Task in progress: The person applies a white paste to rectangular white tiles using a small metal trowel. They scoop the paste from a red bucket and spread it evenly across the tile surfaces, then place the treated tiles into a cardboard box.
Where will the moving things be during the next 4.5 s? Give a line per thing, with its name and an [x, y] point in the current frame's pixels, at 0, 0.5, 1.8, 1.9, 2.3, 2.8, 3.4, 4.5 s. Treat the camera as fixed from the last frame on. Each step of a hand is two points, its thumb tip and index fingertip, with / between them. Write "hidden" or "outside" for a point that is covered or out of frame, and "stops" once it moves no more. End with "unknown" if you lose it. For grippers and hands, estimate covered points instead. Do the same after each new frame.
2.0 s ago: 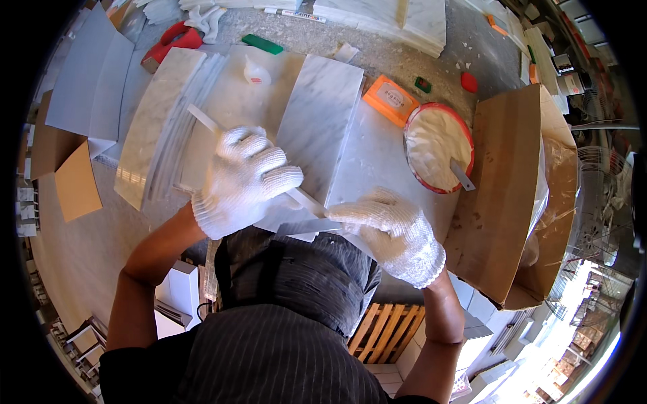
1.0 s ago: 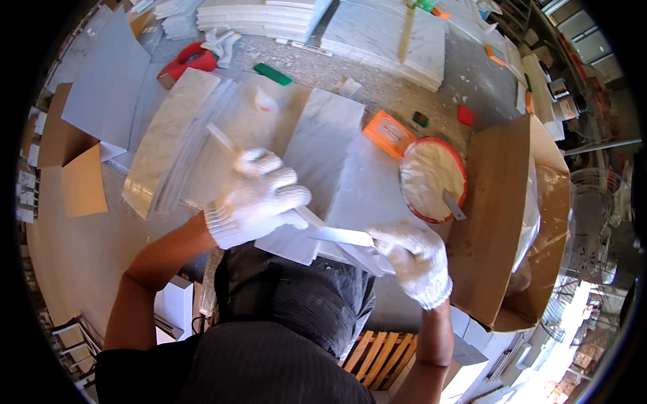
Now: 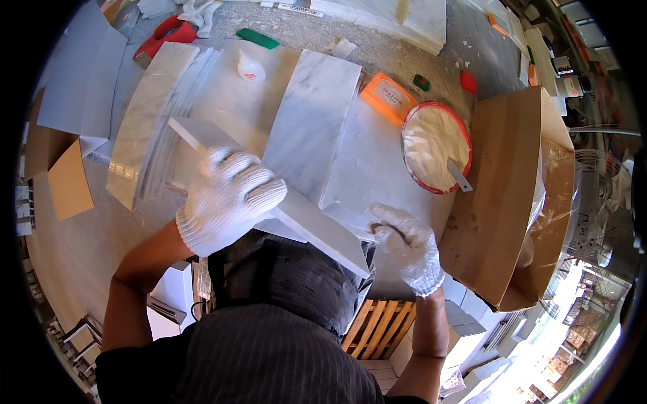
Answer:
white marble tile: [271, 199] [259, 212] [259, 209] [259, 207] [261, 207] [273, 197] [312, 160] [311, 173]
flat metal scraper blade: [359, 233] [313, 260] [300, 267] [306, 285] [314, 269] [400, 231] hidden [429, 178]
left hand: [268, 208]/[278, 189] [250, 225]/[277, 206] [253, 218]/[279, 203] [253, 217]/[280, 202] [254, 215]/[282, 200] [271, 195]/[293, 178] [332, 158]/[317, 134] [340, 154]/[313, 147]
right hand: [382, 233]/[372, 213] [338, 276]/[327, 253] [339, 277]/[310, 261] [345, 282]/[317, 270] [350, 274]/[325, 256] [400, 263]/[400, 227] [402, 255]/[395, 251] [440, 195]/[444, 185]

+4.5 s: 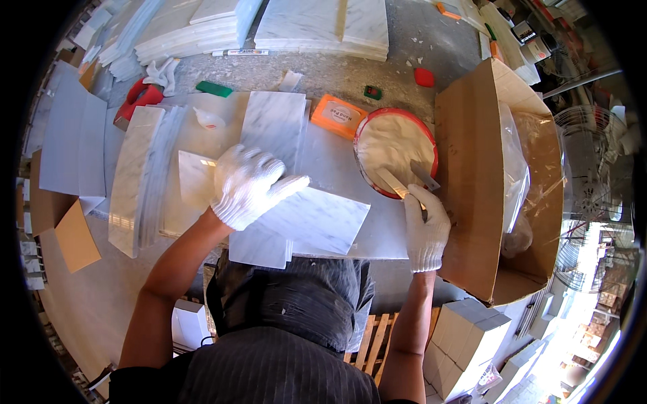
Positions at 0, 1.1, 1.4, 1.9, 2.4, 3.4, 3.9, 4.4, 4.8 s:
white marble tile: [275, 204] [274, 208] [272, 211] [270, 210] [269, 211] [266, 215] [264, 216] stops
flat metal scraper blade: [395, 185] [368, 208] [363, 214] [362, 215] [363, 217] [350, 216] [350, 217] [412, 180] [404, 186]
left hand: [298, 182]/[272, 181] [287, 184]/[273, 186] [283, 188]/[271, 190] [282, 189]/[272, 191] [283, 190]/[271, 192] [275, 198]/[270, 204] [276, 202]/[268, 207] [277, 201]/[264, 210] [280, 206]/[267, 210]
right hand: [410, 199]/[414, 188] [393, 222]/[391, 207] [389, 228]/[387, 212] [388, 229]/[387, 216] [389, 232]/[388, 219] [376, 214]/[369, 209] [378, 214]/[370, 208] [431, 197]/[431, 187] [412, 195]/[417, 182]

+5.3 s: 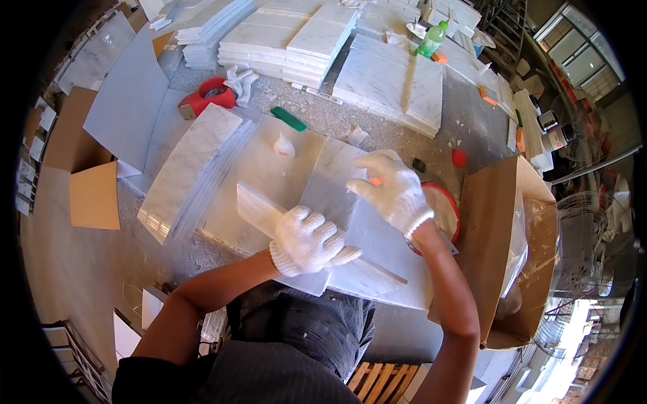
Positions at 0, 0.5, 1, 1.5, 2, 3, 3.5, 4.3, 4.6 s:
small white glue bottle: [284, 147] [287, 147] [388, 131] [426, 293] [411, 293] stops
left hand: [348, 246]/[329, 246] [363, 252]/[336, 249] [354, 247]/[328, 247] [347, 241]/[329, 240] [338, 240]/[329, 242] [342, 243]/[328, 242] [339, 241]/[329, 243] [337, 242]/[328, 243] [334, 240]/[328, 245]
right hand: [355, 186]/[360, 163] [290, 163]/[295, 142] [380, 157]/[394, 132] [426, 303]/[438, 274] [413, 302]/[421, 277] stops

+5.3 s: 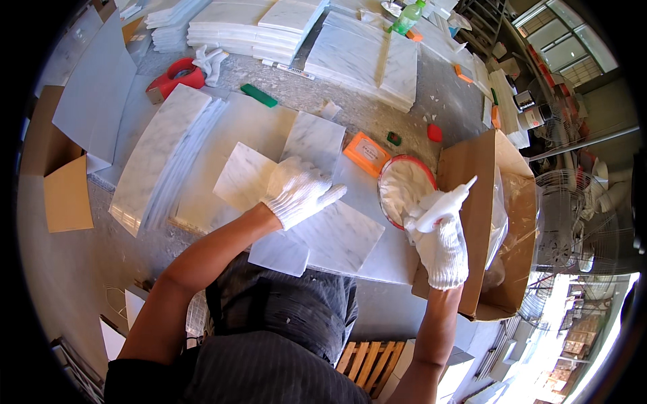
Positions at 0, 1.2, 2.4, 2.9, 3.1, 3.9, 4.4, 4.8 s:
white marble tile: [298, 207] [298, 207] [306, 221] stops
flat metal scraper blade: hidden hidden [415, 221] [396, 216] [397, 219] [376, 239] [378, 238] [407, 225]
small white glue bottle: [442, 207] [268, 126] stops
left hand: [334, 192]/[324, 192] [339, 193]/[324, 190] [328, 199]/[315, 202] stops
right hand: [448, 220]/[432, 195] [271, 128]/[280, 100] [422, 237]/[427, 230] [408, 229]/[412, 222] [406, 229]/[408, 223] [394, 255]/[395, 245] [395, 254]/[396, 244] [417, 244]/[420, 235]

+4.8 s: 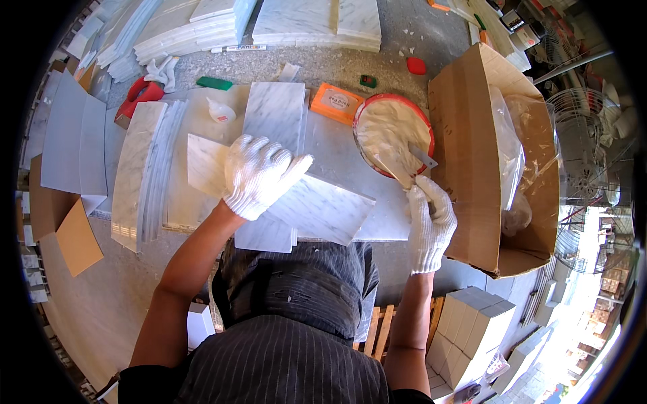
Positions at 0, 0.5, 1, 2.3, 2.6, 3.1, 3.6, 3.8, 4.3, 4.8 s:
flat metal scraper blade: [397, 171] [358, 185] [354, 187] [397, 170] stops
small white glue bottle: [220, 111] [220, 111] [220, 111] [220, 111] [222, 102] [390, 139] [387, 213] [378, 208] [372, 201] [370, 199]
left hand: [295, 161]/[286, 166] [304, 159]/[283, 169] [299, 158]/[291, 161] [316, 154]/[304, 146] [319, 156]/[307, 157] [324, 160]/[309, 166] [310, 159]/[304, 159] [309, 160]/[300, 159] [305, 161]/[308, 157] [303, 161]/[309, 157]
right hand: [414, 190]/[417, 180] [385, 194]/[383, 182] [381, 195]/[381, 182] [245, 125]/[242, 97] [234, 115]/[236, 97] [390, 158]/[402, 132] [394, 226]/[401, 201] [385, 217]/[392, 194] [378, 208]/[385, 188] [381, 205]/[384, 187]

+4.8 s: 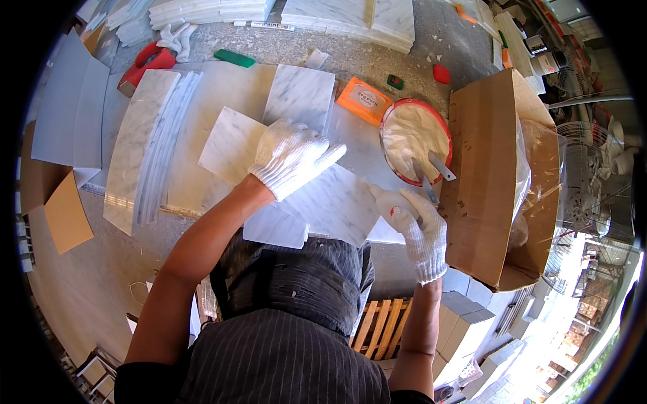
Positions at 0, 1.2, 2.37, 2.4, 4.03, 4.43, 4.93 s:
white marble tile: [289, 178] [294, 174] [296, 177] [295, 178] [346, 162] [346, 173] [352, 176]
flat metal scraper blade: [425, 181] [425, 181] [425, 181] [425, 181] [428, 176] [414, 149] hidden
small white glue bottle: [391, 205] [297, 73] [250, 80] stops
left hand: [323, 154]/[329, 151] [339, 155]/[318, 157] [339, 156]/[317, 158] [338, 156]/[317, 157] [366, 155]/[368, 187] [365, 166]/[370, 193] [377, 147]/[363, 173]
right hand: [399, 211]/[402, 193] [296, 93]/[300, 78] [427, 193]/[449, 175] [428, 206]/[447, 191] [427, 189]/[435, 182] [420, 171]/[427, 162] [442, 204]/[442, 192]

